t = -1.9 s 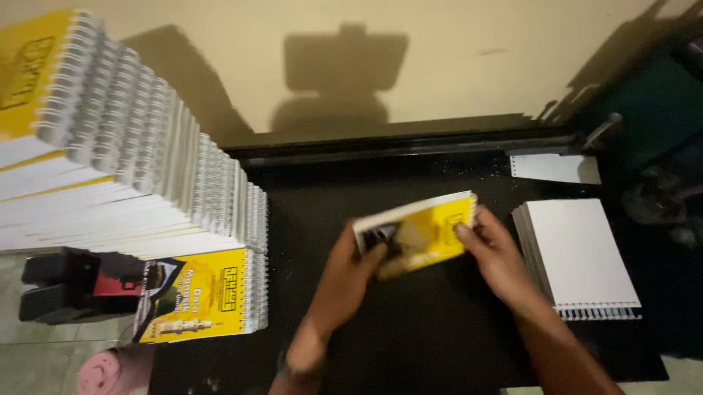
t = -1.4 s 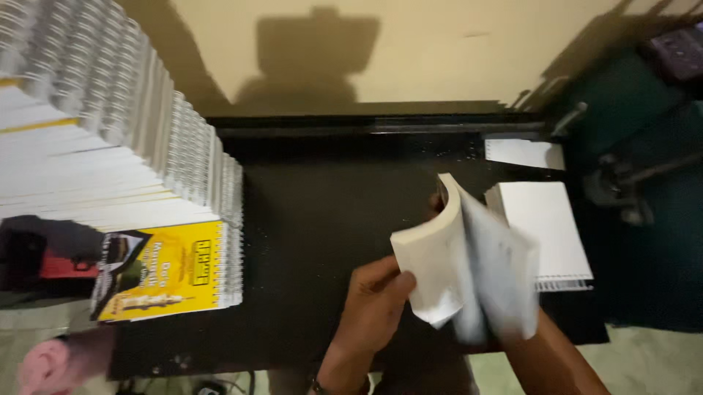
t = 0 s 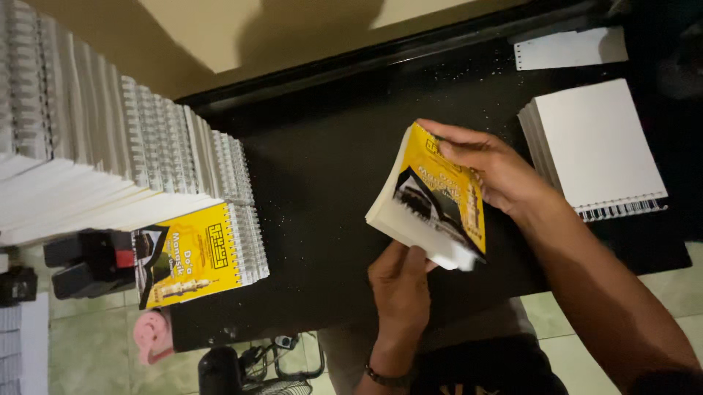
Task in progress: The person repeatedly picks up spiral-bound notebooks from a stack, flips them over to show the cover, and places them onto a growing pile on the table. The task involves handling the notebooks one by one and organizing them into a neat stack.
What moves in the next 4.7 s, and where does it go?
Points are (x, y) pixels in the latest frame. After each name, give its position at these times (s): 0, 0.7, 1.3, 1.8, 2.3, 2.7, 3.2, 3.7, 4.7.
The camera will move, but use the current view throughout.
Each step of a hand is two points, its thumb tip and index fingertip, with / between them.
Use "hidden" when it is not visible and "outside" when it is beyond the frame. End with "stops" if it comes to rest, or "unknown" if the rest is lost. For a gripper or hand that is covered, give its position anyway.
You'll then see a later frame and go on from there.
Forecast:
spiral notebook with yellow cover: (431, 197) (438, 195) (419, 236) (426, 244) (433, 288) (417, 267) (422, 271) (448, 239) (177, 259)
left hand: (419, 247)/(429, 228) (419, 240)/(425, 217) (355, 268)/(344, 258) (366, 270)/(366, 254) (337, 351)/(342, 335) (334, 301)/(326, 289) (344, 300)/(340, 282) (355, 340)/(312, 290) (139, 332)/(91, 317)
right hand: (441, 153)/(422, 124) (445, 148)/(423, 123) (456, 234)/(454, 213) (450, 241)/(455, 221) (544, 313)/(517, 272) (470, 252)/(462, 232) (470, 273)/(453, 228) (529, 219)/(511, 196) (237, 294)/(195, 244)

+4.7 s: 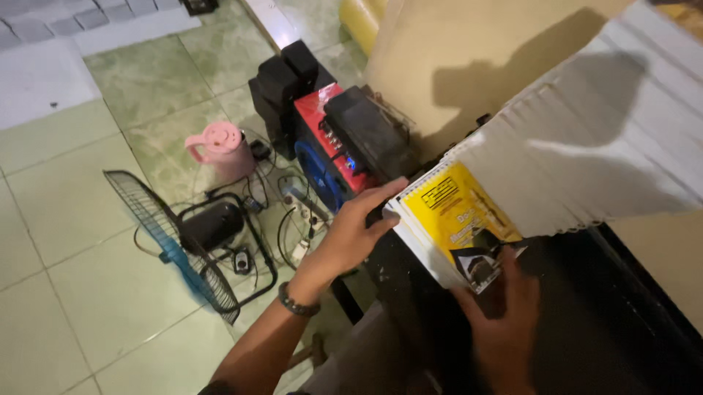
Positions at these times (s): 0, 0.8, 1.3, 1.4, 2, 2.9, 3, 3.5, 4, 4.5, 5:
spiral notebook with yellow cover: (461, 225) (459, 220) (461, 216) (459, 219) (467, 235) (439, 216) stops
left hand: (402, 223)/(407, 181) (385, 202)/(404, 173) (403, 218)/(416, 180) (403, 220)/(415, 184) (405, 234)/(414, 190) outside outside outside outside outside outside
right hand: (456, 292)/(507, 250) (487, 289)/(526, 258) (446, 266)/(506, 233) (443, 262)/(508, 235) (434, 287)/(502, 265) outside outside outside outside outside outside

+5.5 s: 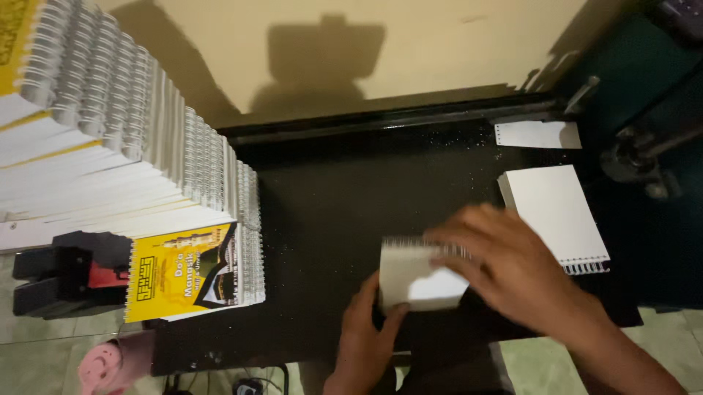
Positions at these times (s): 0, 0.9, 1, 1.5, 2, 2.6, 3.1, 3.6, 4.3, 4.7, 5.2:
spiral notebook with yellow cover: (424, 274) (412, 241) (413, 241) (398, 168) (401, 168) (403, 171) (402, 171) (403, 171) (401, 170) (400, 173) (401, 202)
left hand: (404, 305)/(386, 273) (406, 304)/(367, 248) (404, 292)/(372, 241) (394, 210)/(363, 166) (405, 210)/(366, 162) (402, 208)/(366, 168) (401, 211)/(366, 169) (403, 213)/(365, 169) (402, 208)/(361, 166) (401, 211)/(363, 170) (384, 201)/(366, 179)
right hand: (437, 259)/(429, 235) (439, 297)/(456, 246) (432, 299)/(450, 244) (417, 211)/(427, 167) (417, 211)/(430, 169) (417, 213)/(429, 170) (416, 214)/(429, 172) (417, 214)/(429, 172) (417, 212)/(429, 172) (417, 215)/(429, 175) (432, 191)/(431, 174)

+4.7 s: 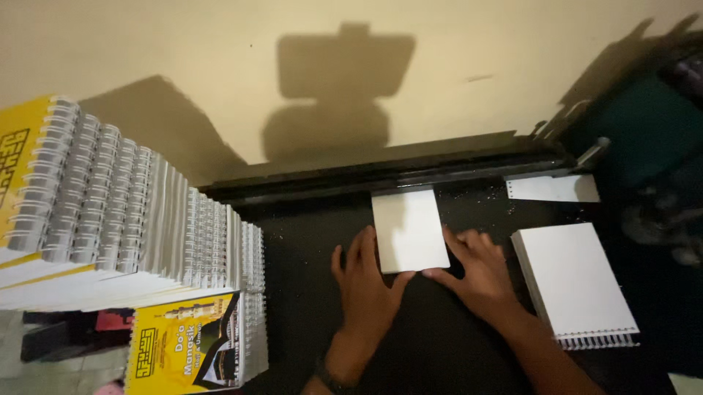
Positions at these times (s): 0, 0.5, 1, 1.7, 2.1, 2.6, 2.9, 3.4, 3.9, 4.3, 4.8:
spiral notebook with yellow cover: (410, 229) (411, 264) (425, 301) (423, 265) (409, 262) (416, 264) (408, 262) (388, 272) (403, 266) stops
left hand: (411, 270)/(371, 229) (394, 265)/(374, 240) (395, 298)/(396, 286) (440, 325)/(385, 253) (410, 291)/(402, 264) (415, 296)/(412, 270) (389, 280)/(386, 258) (350, 284)/(353, 267) (397, 281)/(364, 253) (393, 277)/(346, 239) (382, 276)/(366, 254)
right hand: (428, 272)/(440, 228) (443, 253)/(442, 232) (461, 294)/(456, 275) (442, 276)/(431, 259) (417, 311)/(429, 236) (419, 293)/(437, 224) (494, 253)/(526, 216) (451, 276)/(449, 255) (453, 270)/(461, 247) (458, 268)/(450, 250) (456, 264)/(456, 251)

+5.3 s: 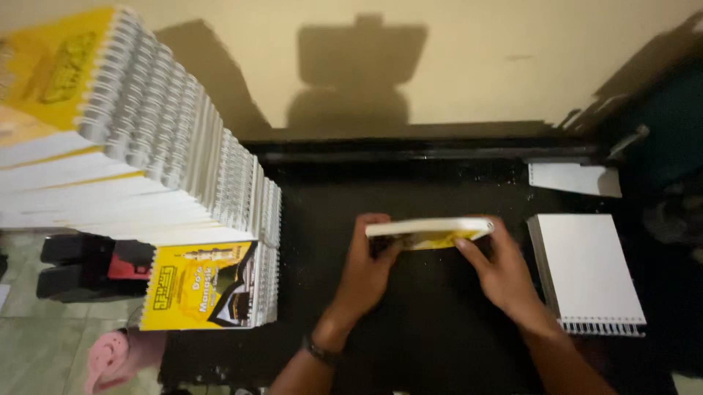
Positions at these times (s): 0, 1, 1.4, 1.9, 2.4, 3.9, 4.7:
spiral notebook with yellow cover: (428, 233) (417, 383) (412, 338) (418, 316) (402, 310) (192, 286) (214, 271)
left hand: (397, 238)/(389, 223) (401, 354)/(414, 344) (371, 352)/(373, 314) (408, 335)/(406, 303) (370, 323)/(362, 316) (109, 342)/(106, 314) (120, 304)/(158, 265)
right hand: (460, 242)/(465, 223) (455, 336)/(425, 298) (456, 330)/(437, 299) (440, 317)/(432, 300) (415, 316)/(432, 299) (238, 332)/(226, 294) (258, 310)/(271, 258)

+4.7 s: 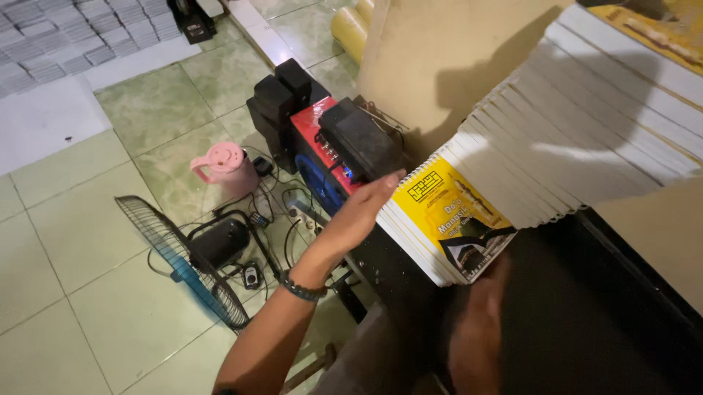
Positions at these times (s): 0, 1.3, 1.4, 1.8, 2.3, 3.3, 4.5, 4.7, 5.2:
spiral notebook with yellow cover: (453, 217) (402, 201) stops
spiral notebook with white page showing: hidden outside outside outside outside outside (559, 376) (562, 374) (543, 363)
left hand: (398, 182)/(411, 174) (449, 370)/(464, 354) (465, 376)/(482, 367) outside outside outside (517, 376)/(514, 324) (518, 388)/(508, 325) outside/(516, 329)
right hand: (489, 281)/(505, 249) outside outside outside outside outside (609, 359)/(620, 337) outside/(603, 390) outside

